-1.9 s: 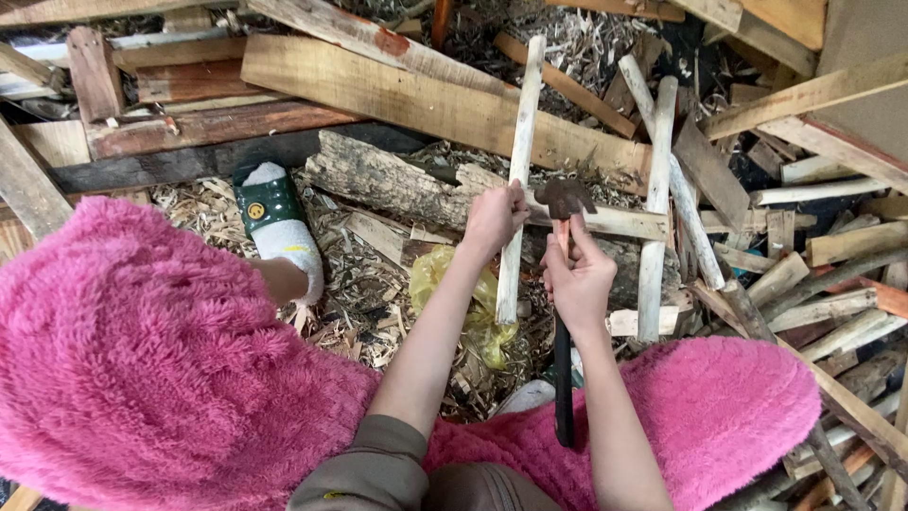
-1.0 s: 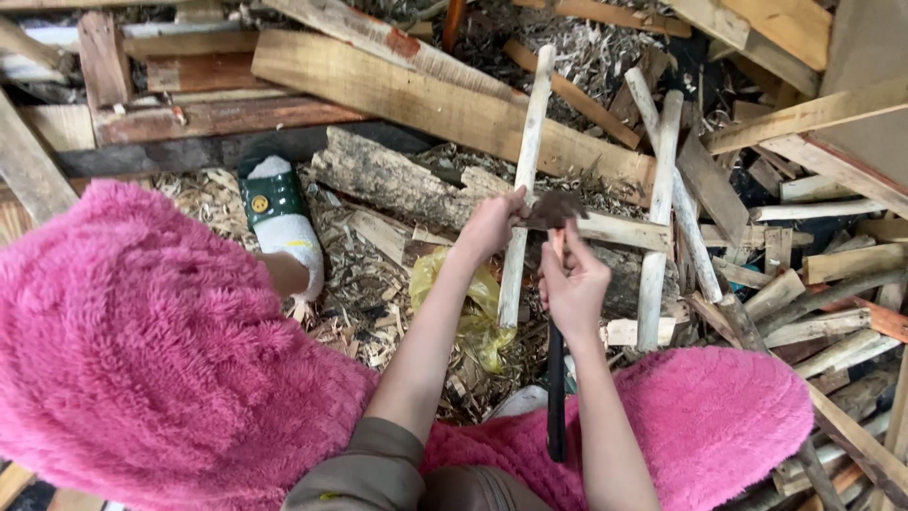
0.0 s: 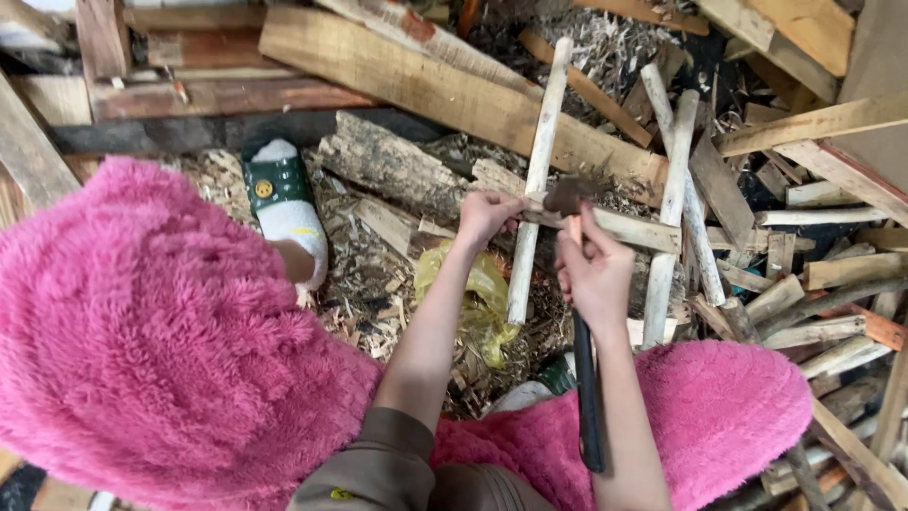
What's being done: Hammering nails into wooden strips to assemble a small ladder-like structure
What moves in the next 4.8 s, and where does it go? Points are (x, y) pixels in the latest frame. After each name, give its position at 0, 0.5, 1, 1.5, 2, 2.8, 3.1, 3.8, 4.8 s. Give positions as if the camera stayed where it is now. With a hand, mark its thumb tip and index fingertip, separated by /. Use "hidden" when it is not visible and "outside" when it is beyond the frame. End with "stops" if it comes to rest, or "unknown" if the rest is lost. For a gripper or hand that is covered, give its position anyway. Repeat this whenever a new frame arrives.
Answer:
claw hammer with black and orange handle: (580, 315) (572, 313) (574, 320) (569, 317) (621, 278) (604, 215) (592, 223) (596, 218) (611, 222)
H-shaped frame of pale wooden sticks: (604, 224) (599, 225) (602, 227) (604, 230) (597, 226) (604, 214) (602, 210) (601, 207) (631, 215)
right hand: (564, 234)/(575, 205) (564, 234)/(576, 206) (567, 240)/(585, 208) (569, 244)/(579, 217) (647, 212)/(612, 273) (569, 182)/(588, 218) (553, 195)/(579, 235) (558, 185)/(579, 222) (577, 194)/(591, 226)

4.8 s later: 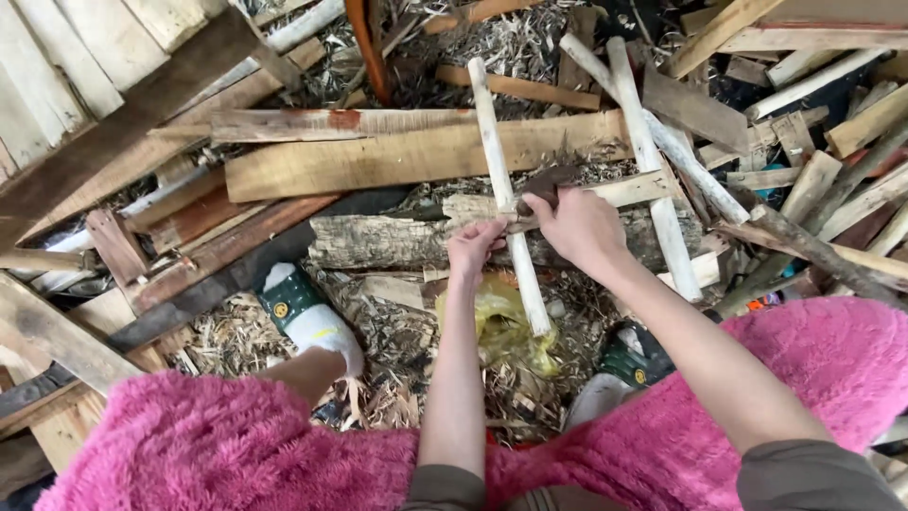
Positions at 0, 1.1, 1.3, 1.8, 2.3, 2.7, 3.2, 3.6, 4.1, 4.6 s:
claw hammer with black and orange handle: (570, 213) (588, 208) (623, 289) (568, 313) (540, 314) (544, 301) (544, 290) (547, 289) (541, 298) (549, 300)
H-shaped frame of pale wooden sticks: (585, 200) (594, 199) (576, 206) (556, 212) stops
left hand: (503, 223)/(497, 227) (510, 221)/(503, 225) (485, 220)/(484, 227) (501, 168)/(480, 179) (504, 168)/(496, 175) stops
right hand: (525, 203)/(556, 223) (535, 189)/(568, 217) (564, 194)/(584, 201) (511, 229)/(526, 260) (511, 233)/(524, 222) (507, 205)/(509, 205) (507, 191)/(510, 199) (509, 207)/(522, 239) (494, 220)/(505, 238) (498, 212)/(505, 226)

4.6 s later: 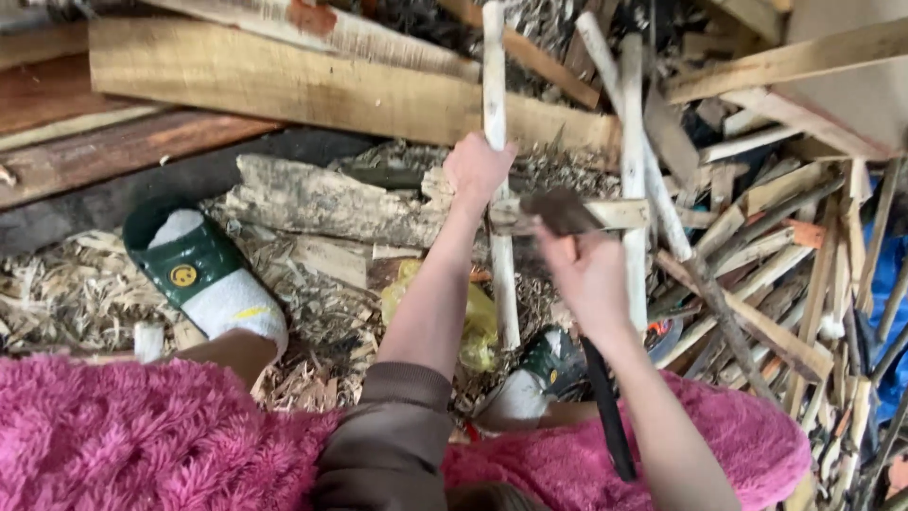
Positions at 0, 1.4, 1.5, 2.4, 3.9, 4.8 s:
claw hammer with black and orange handle: (587, 334) (594, 334) (600, 322) (568, 346) (517, 326) (501, 321)
right hand: (546, 224)/(544, 238) (540, 223)/(548, 236) (561, 212)/(571, 237) (554, 254)/(563, 272) (482, 230)/(500, 238) (501, 215)/(496, 229)

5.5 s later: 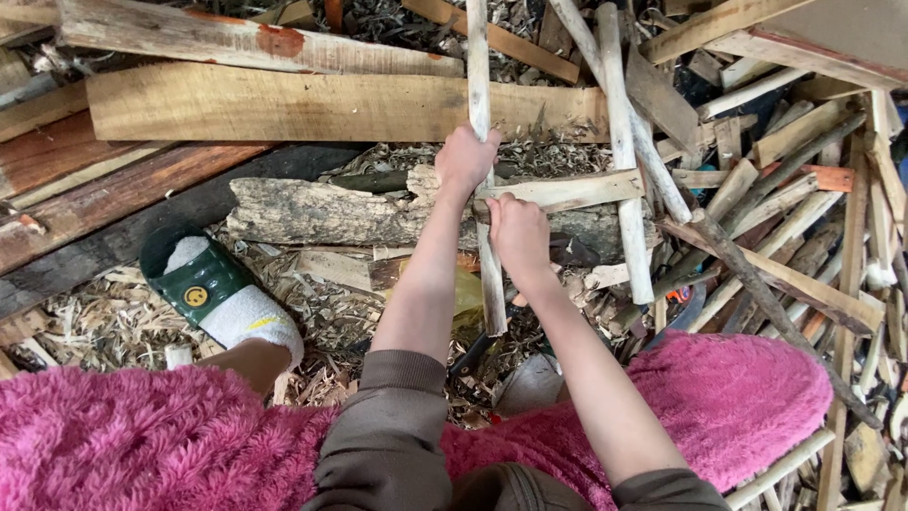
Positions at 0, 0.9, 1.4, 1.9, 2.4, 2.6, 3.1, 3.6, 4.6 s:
claw hammer with black and orange handle: (512, 305) (512, 305) (555, 325) (586, 351) (579, 333) (588, 321) (571, 328) stops
right hand: (486, 200)/(499, 218) (510, 295)/(529, 313) (558, 286)/(553, 290) (575, 270)/(570, 279) (541, 257)/(540, 224) (551, 243)/(551, 212) (537, 238)/(527, 248) (536, 248)/(534, 224) (540, 253)/(537, 231)

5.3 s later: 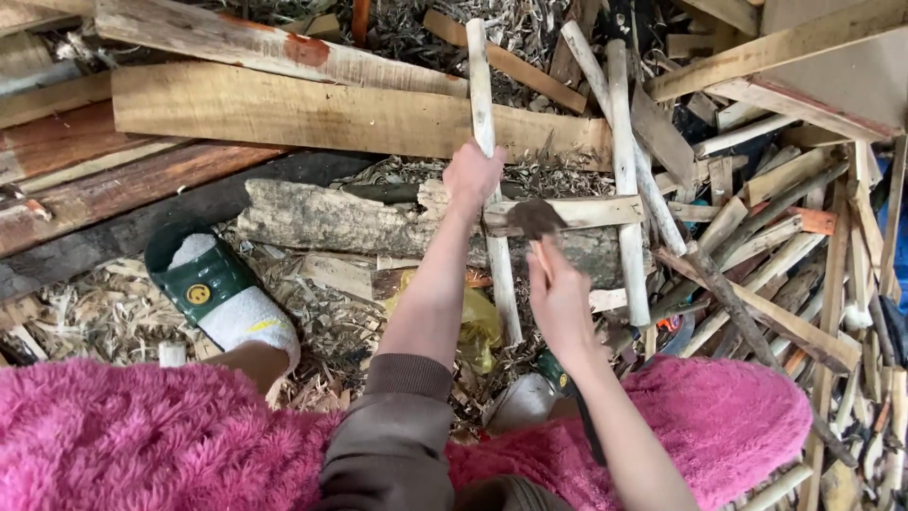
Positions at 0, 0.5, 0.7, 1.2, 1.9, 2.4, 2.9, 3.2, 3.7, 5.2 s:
claw hammer with black and orange handle: (565, 326) (576, 324) (608, 300) (595, 308) (569, 304) (605, 300) (592, 291) (602, 299) (590, 308) (598, 319)
right hand: (531, 256)/(531, 240) (538, 252)/(543, 228) (596, 227)/(600, 206) (559, 229)/(549, 247) (531, 235)/(530, 245) (559, 246)/(568, 257) (543, 232)/(554, 246) (569, 223)/(559, 237) (570, 244)/(554, 241) (555, 245)/(545, 251)

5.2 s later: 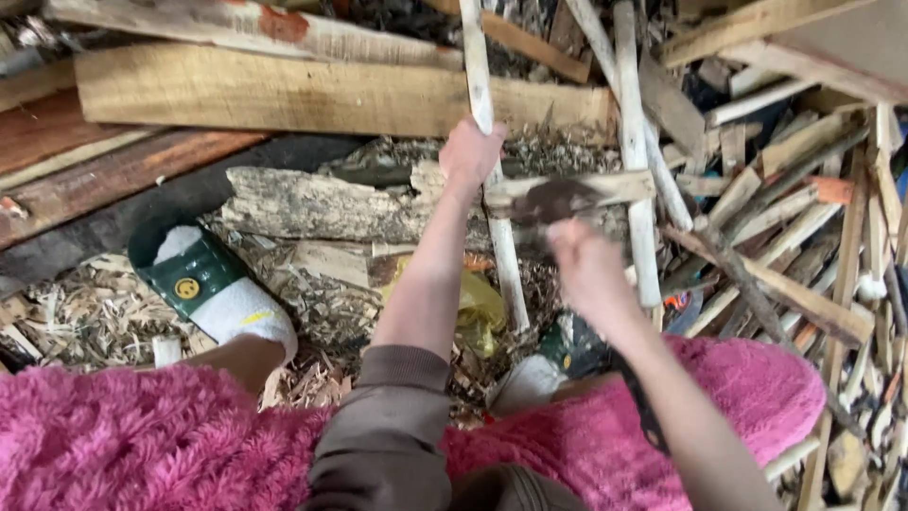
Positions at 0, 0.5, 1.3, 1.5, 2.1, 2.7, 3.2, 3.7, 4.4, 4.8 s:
claw hammer with black and orange handle: (603, 312) (604, 303) (594, 296) (587, 298) (594, 290) (618, 305) (602, 297) (622, 293) (558, 330) (581, 324)
left hand: (502, 128)/(491, 136) (501, 127)/(488, 137) (516, 114)/(502, 135) (512, 110)/(491, 117) (510, 108)/(492, 116) (511, 109)/(494, 117) (509, 115)/(493, 117) (511, 114)/(491, 113) (521, 116)/(499, 117) (514, 124)/(497, 125)
right hand: (558, 236)/(547, 242) (555, 223)/(549, 240) (548, 225)/(558, 248) (546, 231)/(555, 250) (546, 223)/(554, 238) (575, 228)/(562, 228) (554, 232)/(546, 252) (576, 217)/(576, 231) (524, 274)/(524, 284) (529, 271)/(532, 265)

